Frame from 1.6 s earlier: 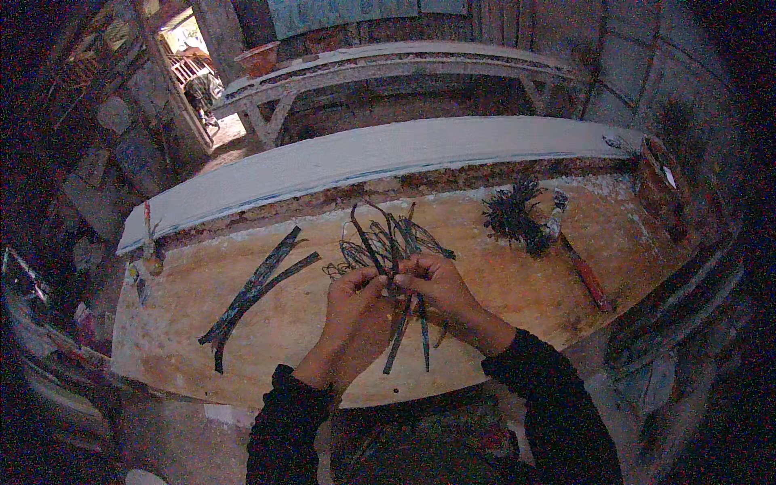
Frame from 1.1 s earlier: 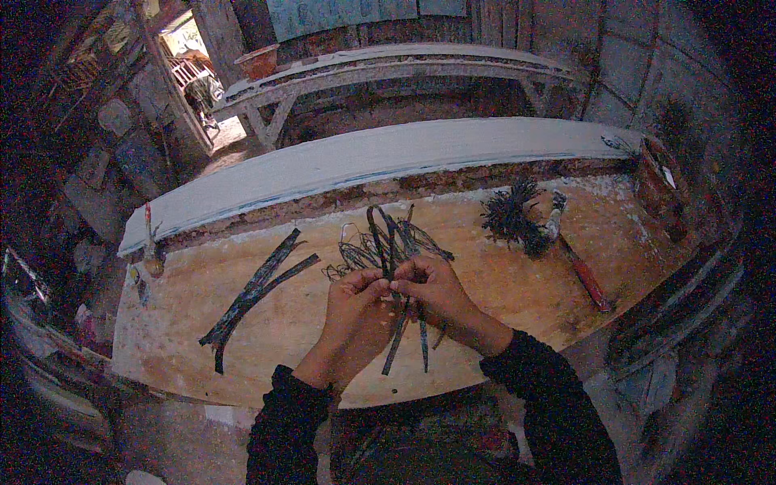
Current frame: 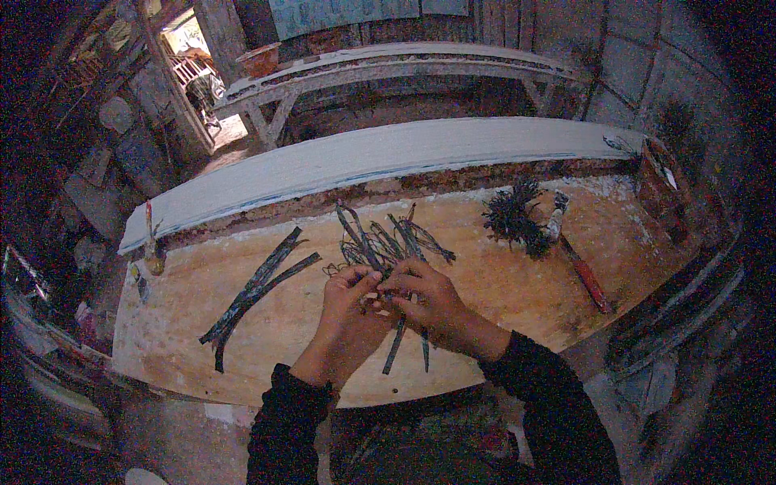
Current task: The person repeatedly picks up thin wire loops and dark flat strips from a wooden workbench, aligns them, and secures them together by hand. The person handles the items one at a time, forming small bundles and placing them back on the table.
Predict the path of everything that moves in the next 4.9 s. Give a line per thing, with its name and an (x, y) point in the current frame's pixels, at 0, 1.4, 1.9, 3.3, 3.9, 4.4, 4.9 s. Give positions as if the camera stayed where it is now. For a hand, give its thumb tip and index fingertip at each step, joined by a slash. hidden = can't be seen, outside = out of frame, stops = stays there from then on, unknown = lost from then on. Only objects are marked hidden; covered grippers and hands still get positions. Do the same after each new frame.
dark flat strip: (367, 252) (373, 269) (389, 266) (394, 281) stops
left hand: (378, 274)/(376, 277) (384, 282)/(377, 277) (386, 284)/(376, 277) stops
right hand: (393, 300)/(387, 287) (393, 276)/(395, 281) (400, 292)/(399, 284) (393, 281)/(401, 284) (397, 290)/(397, 281) (396, 292)/(401, 285) (391, 293)/(393, 290)

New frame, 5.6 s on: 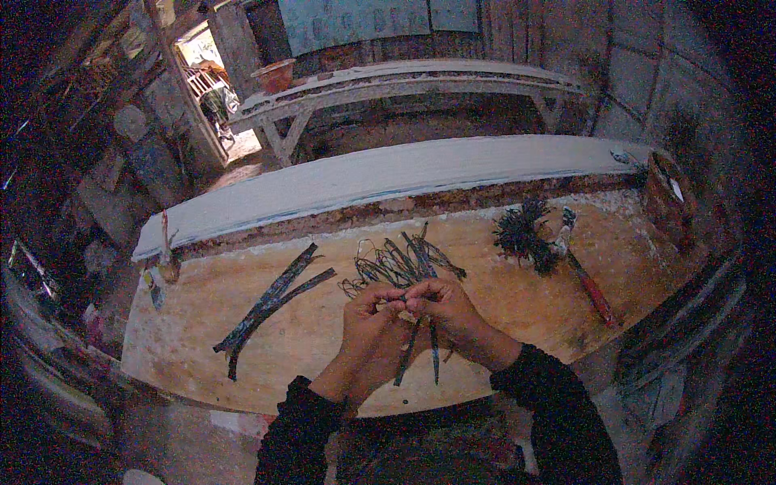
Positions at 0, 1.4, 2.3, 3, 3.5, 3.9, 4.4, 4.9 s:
dark flat strip: (404, 297) (408, 310) (408, 292) (405, 289) (393, 291) (405, 297) (398, 293) (373, 311)
left hand: (401, 304)/(401, 295) (406, 334)/(405, 337) (399, 303)/(399, 299) (388, 291)/(393, 291) (373, 281)/(365, 283) (402, 308)/(395, 307) (385, 306)/(375, 304) (369, 278)/(365, 280)
right hand: (407, 304)/(407, 301) (424, 327)/(422, 311) (445, 269)/(422, 260) (425, 280)/(421, 268) (418, 300)/(413, 289) (416, 292)/(420, 281) (425, 281)/(419, 275) (391, 348)/(383, 341)

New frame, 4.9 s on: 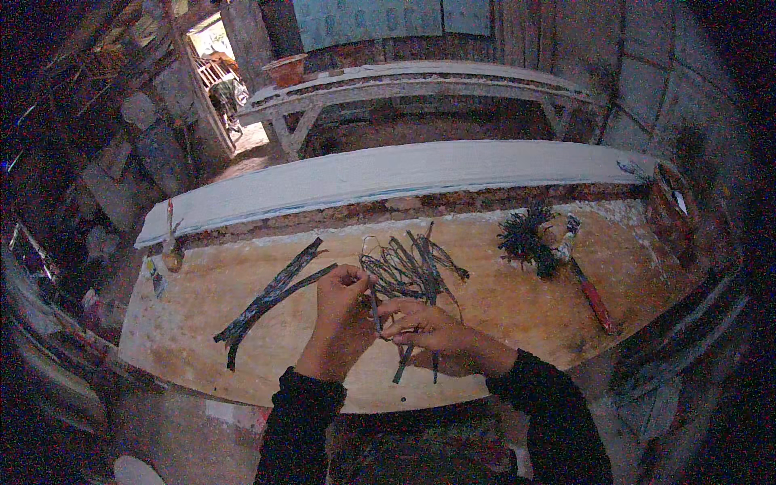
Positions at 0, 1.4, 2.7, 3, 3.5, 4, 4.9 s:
dark flat strip: (375, 308) (391, 296) (388, 293) (404, 294) (403, 285) (384, 296) (388, 289)
left hand: (372, 276)/(368, 277) (385, 283)/(381, 283) (375, 277)/(373, 277) (398, 295)/(394, 290) (385, 279)/(371, 276) (379, 280)/(365, 277) (373, 275)/(366, 274)
right hand: (390, 345)/(383, 338) (407, 329)/(409, 323) (399, 331)/(403, 323) (419, 297)/(425, 293) (429, 283)/(429, 274) (401, 330)/(399, 320) (408, 310)/(407, 307)

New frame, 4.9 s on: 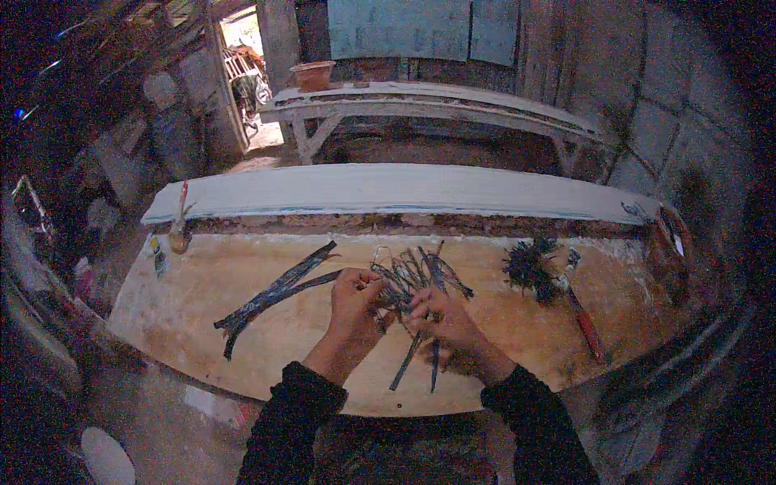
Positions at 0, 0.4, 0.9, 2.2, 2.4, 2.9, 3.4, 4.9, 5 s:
dark flat strip: (398, 298) (407, 308) (432, 313) (408, 310) (429, 301) (435, 295) (395, 296) hidden hidden
dark flat strip: (406, 361) (406, 361) (406, 361) (406, 361) (406, 361) (406, 361) (406, 361) (425, 298) (420, 298)
left hand: (385, 283)/(378, 281) (403, 296)/(396, 293) (432, 347)/(426, 343) (400, 297)/(394, 296) (414, 315)/(412, 315) (425, 318)/(418, 315) (374, 271)/(374, 273) (421, 319)/(420, 306) (413, 318)/(410, 305)
right hand: (414, 320)/(414, 317) (416, 320)/(420, 317) (437, 281)/(435, 275) (410, 330)/(418, 325) (439, 292)/(446, 292) (446, 281)/(448, 278) (422, 304)/(427, 305) (431, 310)/(424, 300) (426, 312)/(418, 303)

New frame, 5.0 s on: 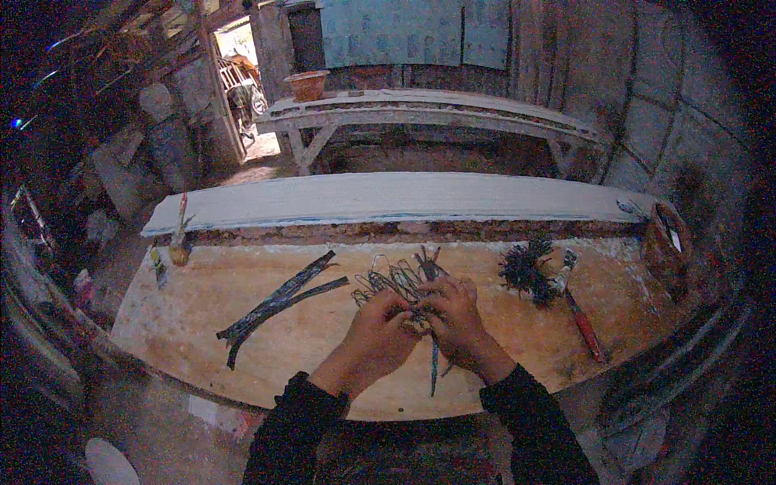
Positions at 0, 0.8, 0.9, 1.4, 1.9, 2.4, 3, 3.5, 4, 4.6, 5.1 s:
dark flat strip: (420, 303) (424, 273) (425, 271) (433, 226) (417, 271) (416, 269) (412, 270) (397, 272) (386, 269) (382, 283) (382, 288)
left hand: (414, 322)/(410, 310) (365, 297)/(358, 279) (367, 298)/(358, 283) (392, 291)/(392, 294) (411, 304)/(410, 302) (412, 306)/(411, 299) (413, 312)/(415, 305) (411, 308)/(409, 312) (402, 298)/(405, 305) (407, 301)/(407, 306) (403, 305)/(404, 306)
right hand: (426, 317)/(418, 307) (494, 259)/(488, 271) (503, 254)/(497, 266) (491, 265)/(486, 263) (426, 304)/(425, 304) (427, 299)/(429, 298) (420, 306)/(423, 305) (416, 313)/(418, 313) (414, 323)/(411, 311) (422, 305)/(420, 300) (416, 315)/(411, 315)

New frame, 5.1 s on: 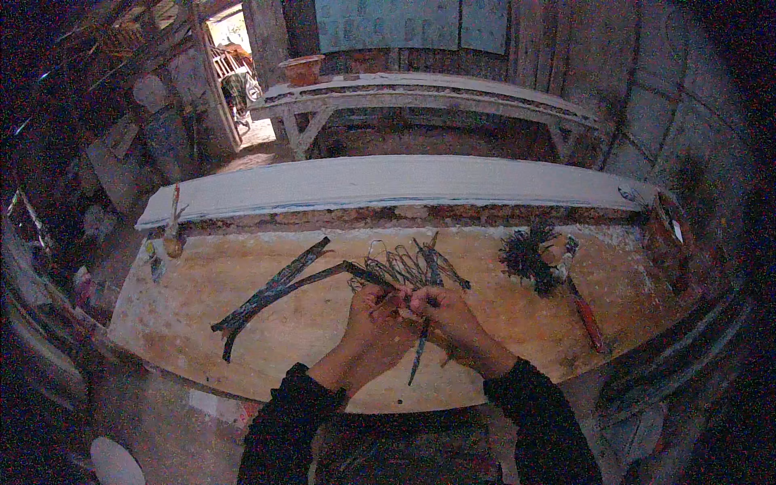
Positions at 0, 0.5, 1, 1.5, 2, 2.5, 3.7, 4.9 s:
dark flat strip: (376, 279) (403, 266) (426, 262) (440, 267) (436, 273) (418, 296) stops
left hand: (399, 295)/(399, 295) (405, 297)/(397, 292) (409, 294)/(408, 295) (413, 299)/(414, 293) (404, 303)/(402, 287) (412, 306)/(394, 286) stops
right hand: (412, 306)/(407, 305) (414, 298)/(413, 300) (417, 306)/(421, 298) (421, 311)/(413, 301) (414, 305)/(416, 302) stops

